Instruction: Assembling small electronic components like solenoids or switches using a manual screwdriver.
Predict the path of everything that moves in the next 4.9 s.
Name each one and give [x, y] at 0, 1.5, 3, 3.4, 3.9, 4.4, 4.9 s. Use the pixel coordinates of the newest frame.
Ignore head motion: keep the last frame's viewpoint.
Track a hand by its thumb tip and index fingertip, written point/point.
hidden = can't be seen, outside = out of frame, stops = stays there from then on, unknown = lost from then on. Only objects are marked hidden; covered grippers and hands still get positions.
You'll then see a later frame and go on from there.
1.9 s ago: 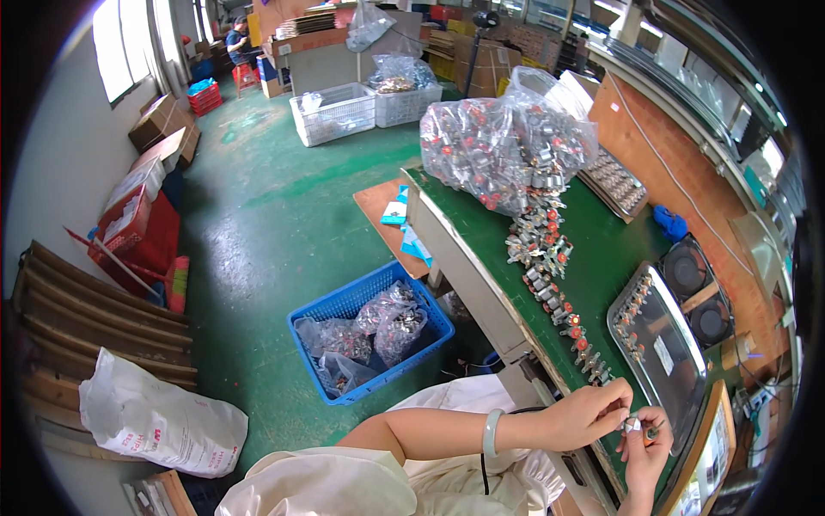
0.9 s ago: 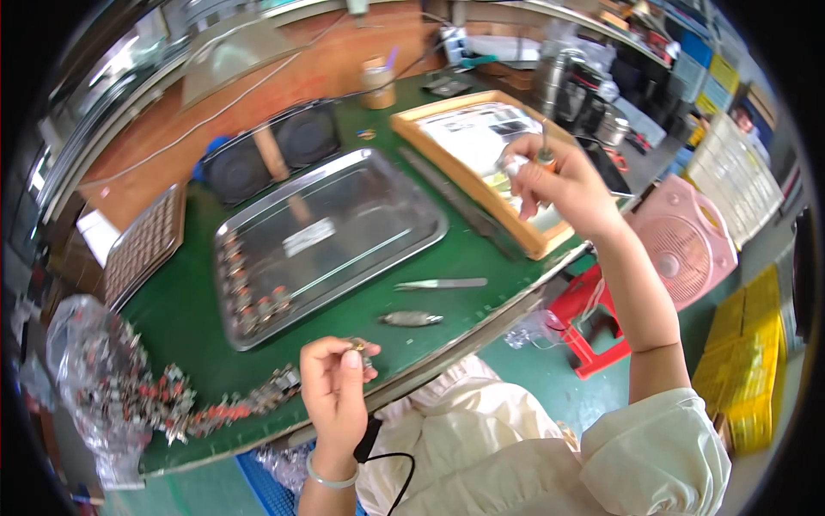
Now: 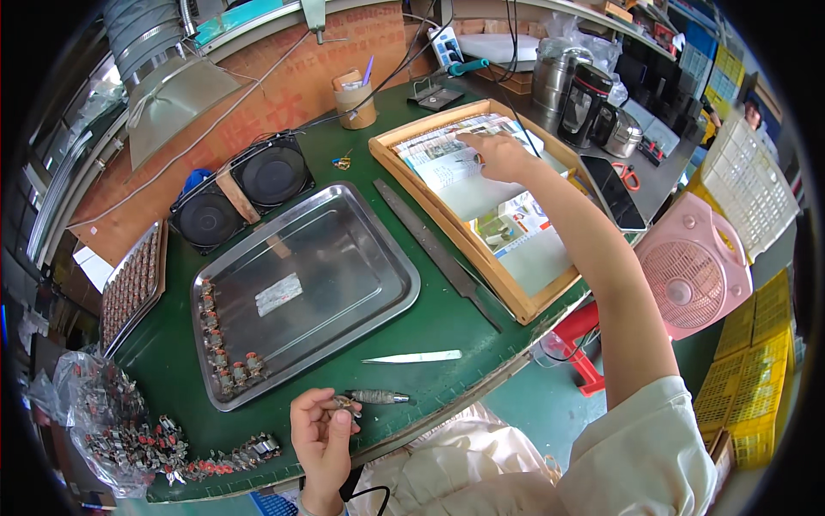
bunch of brass wire frames: hidden [525, 149] [518, 150] [518, 150] [519, 149] [530, 143] [555, 120]
blue and white printed paper cover: [460, 170] [523, 216] stops
right hand: [489, 167]/[459, 138] [554, 167]/[549, 153] [505, 135]/[522, 130] [516, 136]/[527, 133] [519, 132]/[522, 132] [525, 126]/[528, 129] [550, 98]/[555, 105]

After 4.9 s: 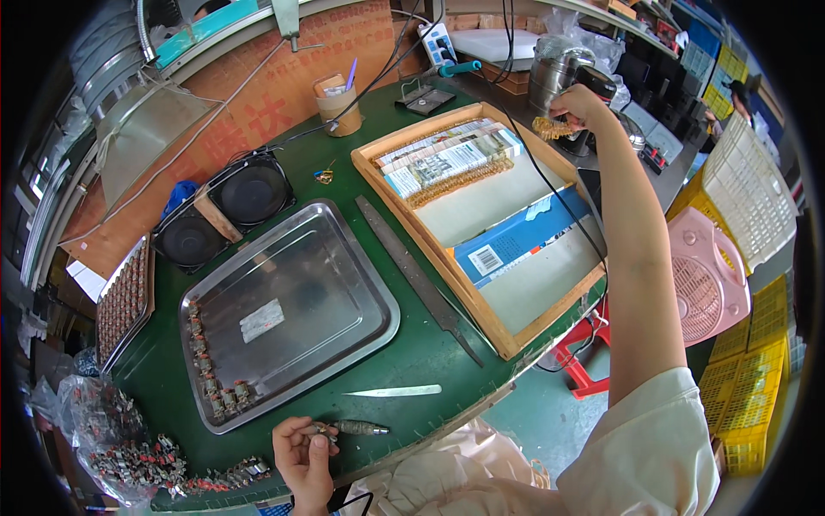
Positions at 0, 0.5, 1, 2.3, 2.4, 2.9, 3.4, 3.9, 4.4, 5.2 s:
small metal solenoid assembly with orange cap: [321, 432] [339, 436] [334, 511] [273, 487] [277, 485] [292, 466] [290, 455] [283, 446] [287, 447] [272, 475]
orange-handled screwdriver: hidden [396, 146] [262, 374] [330, 428] [323, 429] [321, 413] [317, 421] [312, 420] [316, 421] [331, 488]
bunch of brass wire frames: [552, 128] [383, 236] [285, 428] [270, 435] stops
single brass wire frame: hidden hidden hidden hidden hidden [298, 430] [297, 446] [287, 443] [289, 447] [273, 473]
left hand: [319, 434]/[305, 417] [345, 446]/[325, 425] outside/[319, 500] [270, 493]/[262, 475] [272, 491]/[265, 473] [276, 468]/[279, 451] [276, 459]/[278, 442] [270, 454]/[269, 438] [270, 453]/[274, 437] [262, 487]/[254, 456]
right hand: [548, 103]/[552, 110] [372, 189]/[385, 197] [261, 400]/[272, 395] [332, 417]/[290, 413] [321, 417]/[277, 417] [312, 430]/[272, 393] [300, 450]/[287, 404] [289, 445]/[284, 402] [291, 446]/[291, 404] [351, 493]/[317, 478]

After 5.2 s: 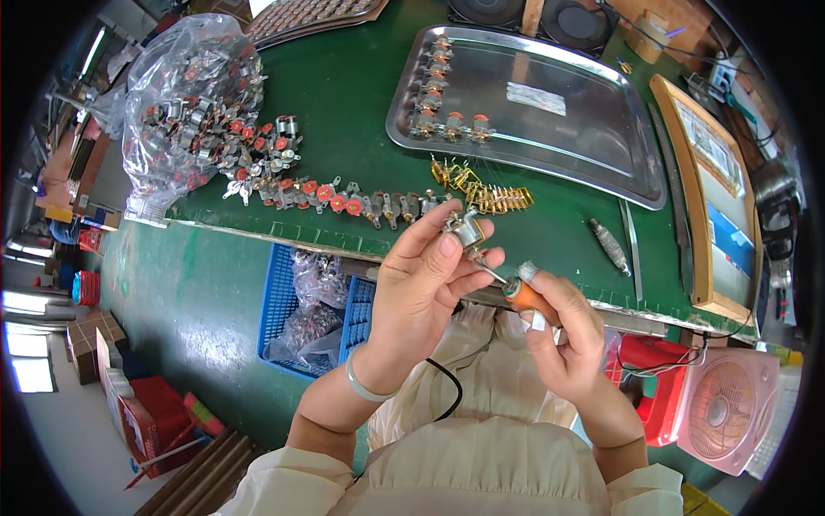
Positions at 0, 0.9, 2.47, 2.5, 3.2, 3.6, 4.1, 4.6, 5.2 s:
small metal solenoid assembly with orange cap: [465, 232] [462, 229] [529, 257] [529, 257] [528, 253] [529, 250] stops
orange-handled screwdriver: [523, 297] [521, 293] [590, 203] [589, 203] [584, 203] [575, 192] [569, 182] [573, 182] [579, 190]
left hand: [442, 237]/[450, 198] [448, 248]/[439, 201] [521, 274]/[529, 238] [521, 274]/[529, 239] [523, 267]/[529, 235] [522, 263]/[529, 230] stops
right hand: [531, 319]/[533, 272] [568, 289]/[530, 276] [596, 210]/[618, 135] [594, 210]/[615, 137] [588, 204]/[603, 140] [588, 183]/[580, 121] [582, 165]/[571, 114] [591, 165]/[581, 116] [577, 165]/[581, 132]

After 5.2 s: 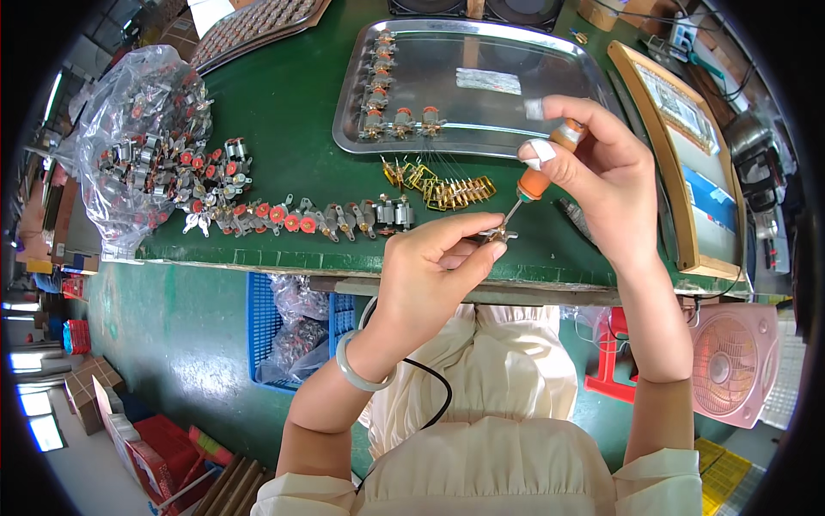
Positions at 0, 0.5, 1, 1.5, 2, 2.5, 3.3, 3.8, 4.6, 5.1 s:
small metal solenoid assembly with orange cap: [498, 236] [498, 240] [522, 245] [523, 244] [497, 216] [476, 198] [526, 256] [528, 256] [527, 230] [531, 229]
orange-handled screwdriver: [541, 172] [595, 203] [588, 259] [599, 268] [604, 280] [541, 263] [613, 243] [620, 241] [584, 270] [583, 282]
single brass wire frame: hidden hidden [525, 236] [522, 246] [500, 216] [477, 196] [518, 257] [518, 256] [525, 228] [526, 226]
left hand: [496, 253]/[496, 215] [495, 255]/[499, 216] [494, 224]/[519, 207] [496, 221]/[519, 205] [462, 202]/[486, 189] [444, 199]/[463, 188] [497, 232]/[511, 227] [502, 234]/[516, 228] [508, 233]/[503, 213] [507, 231]/[504, 210]
right hand: [535, 146]/[536, 109] [605, 140]/[591, 165] [561, 223]/[546, 208] [595, 220]/[569, 216] [613, 261]/[590, 245] [543, 286]/[542, 242] [569, 242]/[553, 216] [577, 238]/[569, 218] [538, 265]/[530, 236] [534, 256]/[545, 228]

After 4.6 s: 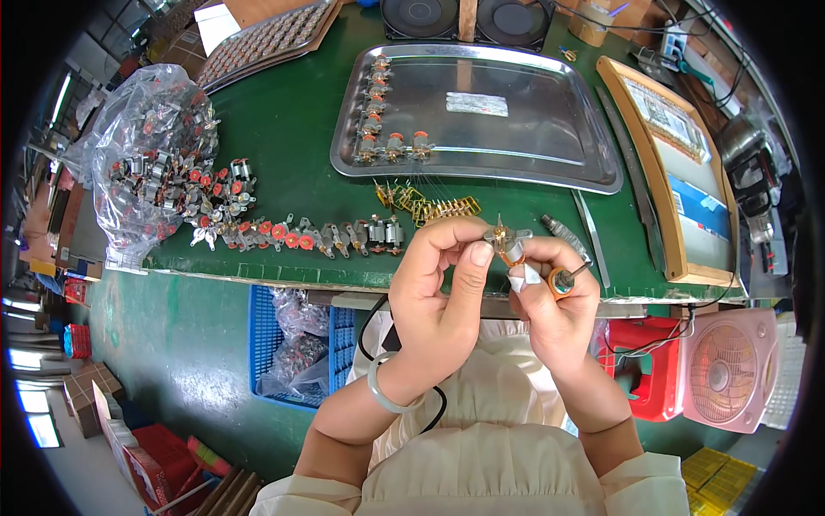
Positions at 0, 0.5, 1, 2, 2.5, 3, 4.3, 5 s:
small metal solenoid assembly with orange cap: [505, 245] [509, 245] [482, 223] [497, 230] [510, 246] stops
orange-handled screwdriver: [562, 281] [561, 293] [576, 248] [572, 250] [591, 270] [568, 290] [579, 218] [570, 225]
single brass wire frame: [503, 244] [504, 242] [474, 223] [489, 232] [508, 247] hidden hidden hidden
grey tape-wrapped hand tool: [566, 237] [566, 237] [552, 241] [544, 280] [550, 229] stops
left hand: [485, 248]/[481, 230] [485, 246]/[483, 227] [456, 221]/[465, 205] [467, 223]/[480, 207] [486, 235]/[495, 225] [506, 264]/[499, 227] [499, 256]/[499, 242] [498, 255]/[498, 241]
right hand: [518, 278]/[509, 251] [512, 270]/[524, 243] [563, 256]/[572, 230] [549, 259]/[529, 277] [558, 261]/[563, 227] [544, 259]/[543, 234] [580, 233]/[582, 185] [580, 242]/[565, 182]

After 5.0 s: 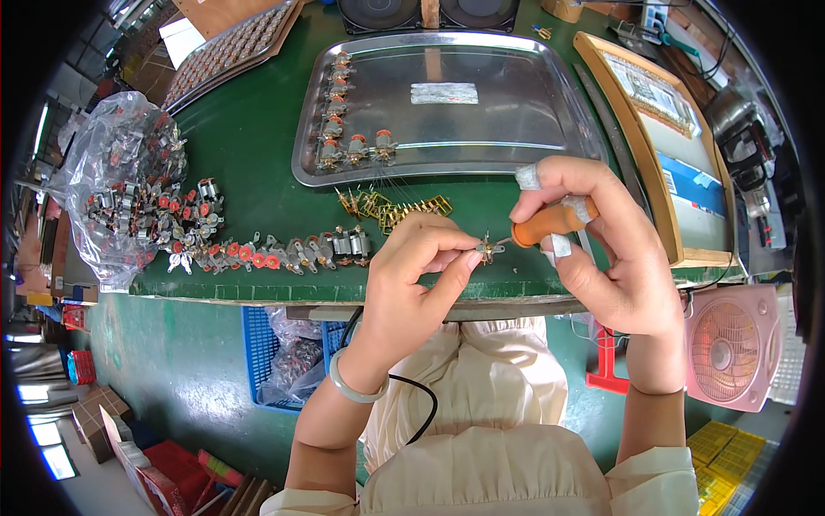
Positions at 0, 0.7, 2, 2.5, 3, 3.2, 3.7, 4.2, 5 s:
small metal solenoid assembly with orange cap: [487, 250] [480, 242] [483, 245] [463, 228] [460, 231] [466, 236] [472, 241] [454, 227] [427, 144]
orange-handled screwdriver: [547, 224] [632, 176] [576, 256] [584, 230] [589, 273] [582, 267] [582, 264] [610, 263] [467, 156]
single brass wire frame: hidden hidden [473, 242] [457, 230] [450, 231] [455, 236] [462, 240] [444, 226] [423, 145]
metal tweezers: [585, 245] [585, 245] [527, 296] [586, 226] [526, 288] [518, 286] [518, 285] [549, 265] hidden
left hand: [474, 257]/[472, 243] [464, 252]/[463, 235] [474, 278]/[454, 246] [460, 256]/[459, 204] [457, 266]/[400, 160] [460, 269]/[406, 164] [469, 274]/[404, 160] [455, 260]/[384, 156] [221, 465]/[186, 387]
right hand: [559, 243]/[538, 177] [583, 181]/[607, 169] [539, 295]/[521, 292] [592, 234]/[590, 214] [550, 302]/[523, 283] [539, 298]/[514, 284] [545, 298]/[515, 285] [573, 270]/[557, 250] [471, 163]/[461, 150]

